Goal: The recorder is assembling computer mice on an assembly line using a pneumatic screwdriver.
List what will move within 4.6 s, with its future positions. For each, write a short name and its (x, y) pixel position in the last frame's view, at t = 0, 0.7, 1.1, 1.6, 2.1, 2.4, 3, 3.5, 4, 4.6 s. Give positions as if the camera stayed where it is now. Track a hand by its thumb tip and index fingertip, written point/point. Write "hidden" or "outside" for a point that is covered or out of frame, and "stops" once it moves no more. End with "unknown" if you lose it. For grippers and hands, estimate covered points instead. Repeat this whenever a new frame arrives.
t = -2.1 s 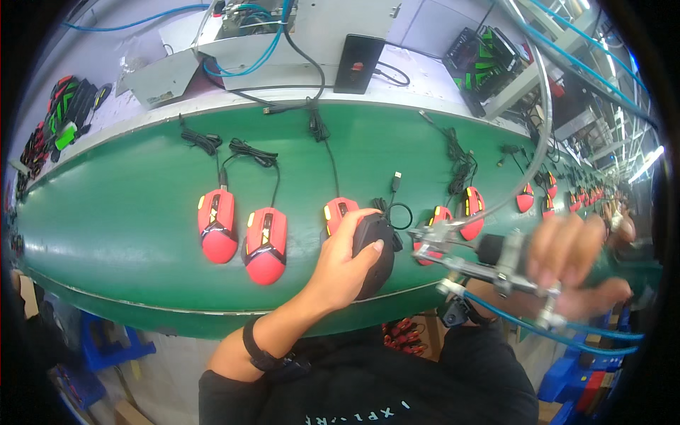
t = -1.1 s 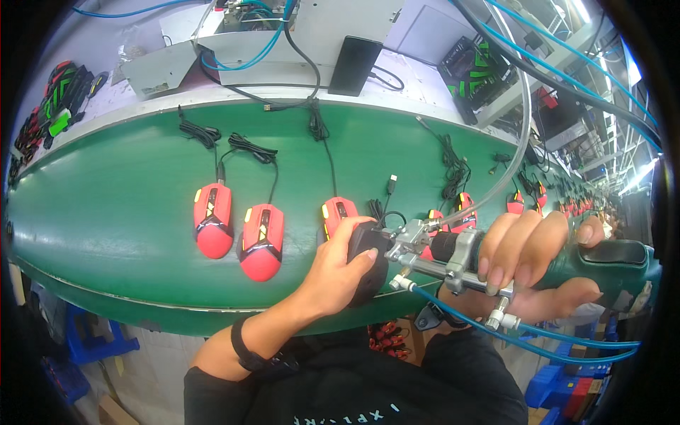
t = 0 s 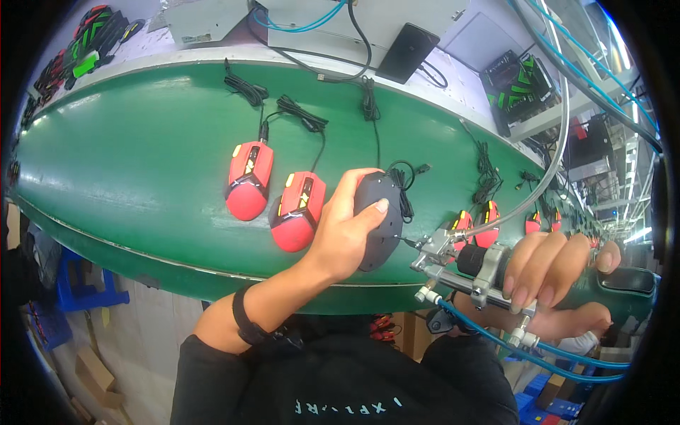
pneumatic screwdriver: (510, 272) (518, 298) (510, 296) (534, 294) (530, 297) (518, 299) (512, 308) (486, 311) (516, 323) (457, 320)
red and black wired mouse: (376, 221) (383, 225) (379, 228) (392, 216) (391, 243) (383, 247) (373, 236) (371, 236) (346, 220) (336, 211)
left hand: (384, 200)/(382, 179) (376, 190)/(393, 179) (379, 198)/(395, 183) (399, 237)/(404, 229) (389, 230)/(390, 239) (384, 225)/(385, 239) (360, 200)/(380, 181) (365, 212)/(375, 180) (342, 191)/(355, 166) (321, 181)/(341, 153)
right hand: (599, 337)/(613, 247) (594, 367)/(623, 267) (589, 365)/(618, 266) (603, 355)/(626, 280) (597, 352)/(576, 334) (593, 362)/(566, 334) (591, 383)/(605, 314) (563, 406)/(622, 298) (584, 393)/(580, 363) (534, 424)/(593, 329)

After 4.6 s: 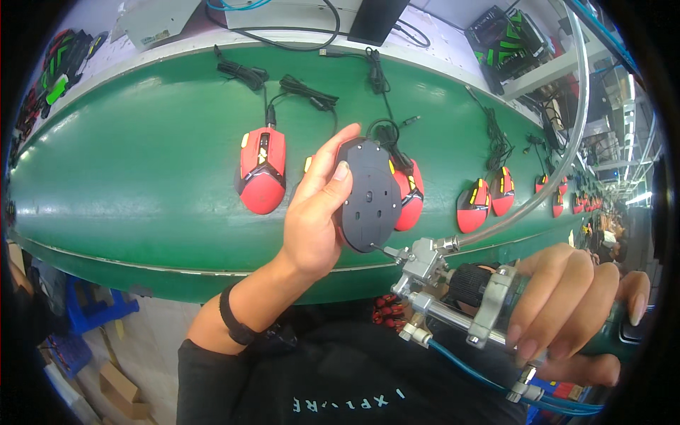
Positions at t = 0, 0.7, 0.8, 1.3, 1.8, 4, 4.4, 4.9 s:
pneumatic screwdriver: (515, 297) (558, 339) (573, 342) (595, 301) (560, 247) (498, 278) (548, 261) (545, 228)
red and black wired mouse: (367, 194) (453, 168) (467, 168) (451, 182) stops
red and black wired mouse: (408, 194) (408, 194) (408, 194) (401, 188) (375, 200) (342, 238) (357, 162) (398, 170)
left hand: (345, 163)/(359, 131) (457, 189)/(449, 137) (471, 195)/(468, 148) (394, 204)/(400, 161) (372, 181)/(377, 154) (400, 235)/(389, 225) (360, 184)/(347, 129) (367, 197)/(369, 158)

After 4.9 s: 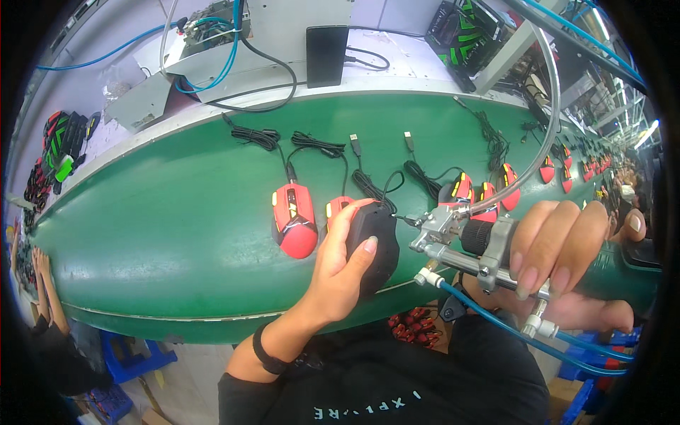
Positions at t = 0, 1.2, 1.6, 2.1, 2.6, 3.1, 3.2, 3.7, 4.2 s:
pneumatic screwdriver: (523, 248) (479, 278) (451, 272) (477, 279) (437, 282) (425, 289) (435, 289) (484, 296) (551, 298)
red and black wired mouse: (372, 248) (339, 231) (335, 236) (348, 237) (353, 239) (354, 243) (352, 244) (355, 253) (348, 226)
left hand: (374, 240)/(370, 203) (337, 216)/(334, 187) (331, 221)/(329, 191) (330, 214)/(343, 188) (340, 221)/(351, 193) (341, 222)/(356, 196) (336, 221)/(347, 195) (365, 263)/(368, 256) (363, 258)/(366, 254)
right hand: (605, 347)/(635, 211) (571, 383)/(609, 247) (561, 370)/(579, 238) (577, 372)/(614, 231) (534, 394)/(574, 256) (510, 412)/(553, 289) (532, 396)/(570, 259) (574, 384)/(615, 275) (598, 360)/(616, 253)

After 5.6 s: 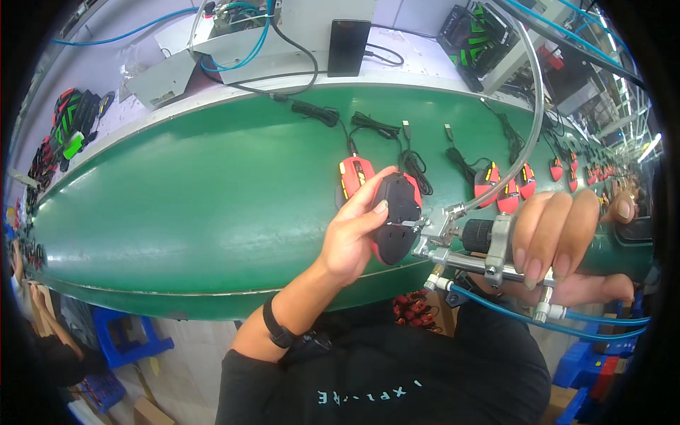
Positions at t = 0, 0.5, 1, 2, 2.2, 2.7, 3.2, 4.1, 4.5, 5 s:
pneumatic screwdriver: (521, 239) (508, 230) (504, 253) (560, 294) (561, 286) (544, 223) (508, 207) (516, 243) (503, 251) (495, 252)
red and black wired mouse: (394, 218) (393, 210) (379, 200) (448, 193) (463, 193) stops
red and black wired mouse: (414, 191) (414, 191) (414, 191) (414, 191) (414, 190) (391, 214) (375, 218) (379, 210) (372, 213) (379, 216)
left hand: (388, 206)/(395, 171) (378, 191)/(386, 163) (359, 181)/(368, 156) (461, 208)/(459, 167) (426, 219)/(420, 171) (387, 211)/(389, 187) (387, 220)/(389, 194) (400, 239)/(404, 230) (397, 241)/(397, 235) (390, 247)/(401, 232)
right hand: (615, 307)/(623, 190) (607, 315)/(617, 199) (602, 324)/(613, 206) (624, 326)/(633, 253) (626, 327)/(637, 252) (622, 294)/(632, 181) (606, 282)/(600, 158) (601, 303)/(612, 194) (590, 314)/(605, 206) (578, 328)/(594, 208)

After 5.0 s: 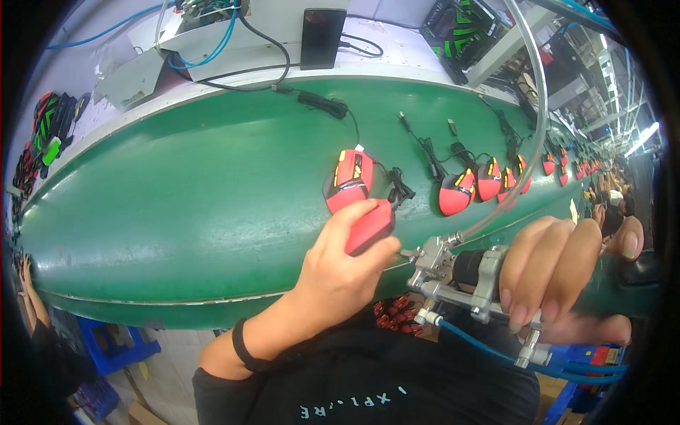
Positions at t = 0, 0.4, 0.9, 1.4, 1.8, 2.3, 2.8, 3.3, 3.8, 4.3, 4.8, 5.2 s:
pneumatic screwdriver: (515, 274) (575, 277) (584, 287) (583, 279) (567, 257) (549, 235) (547, 279) (532, 221) (499, 194) (503, 197) (466, 188) (466, 193)
red and black wired mouse: (456, 192) (456, 192) (456, 192) (456, 187) (422, 173) (411, 178) (449, 193) stops
red and black wired mouse: (369, 227) (411, 192) (390, 186) (373, 169) (373, 169) (373, 169) (373, 169) (377, 207) (375, 213) (368, 215) (362, 218) (359, 217)
left hand: (379, 257)/(392, 241) (404, 192)/(397, 157) (397, 187)/(411, 159) (452, 211)/(467, 172) (415, 158)/(431, 153) (426, 172)/(415, 151) (412, 197)/(414, 151) (382, 197)/(384, 177) (380, 206)/(386, 183) (377, 214)/(380, 187) stops

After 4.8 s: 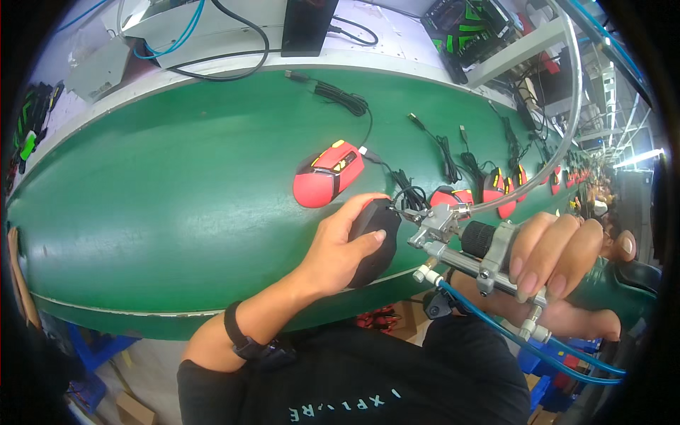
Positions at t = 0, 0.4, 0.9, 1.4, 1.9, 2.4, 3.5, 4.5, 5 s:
pneumatic screwdriver: (512, 248) (511, 253) (522, 254) (487, 289) (484, 290) (465, 311) (395, 329) (377, 379) (490, 424)
red and black wired mouse: (372, 242) (370, 242) (362, 236) (344, 225) (343, 227) (338, 233) (323, 241) (300, 234) (327, 228)
left hand: (386, 235)/(387, 201) (383, 235)/(385, 202) (369, 228)/(373, 195) (352, 208)/(357, 179) (353, 207)/(359, 179) (331, 191)/(359, 185) (323, 198)/(353, 192) (291, 185)/(324, 179) (305, 183)/(338, 175)
right hand: (596, 351)/(627, 228) (595, 358)/(627, 241) (608, 356)/(635, 243) (567, 391)/(610, 275) (577, 395)/(617, 285) outside/(639, 310) unknown

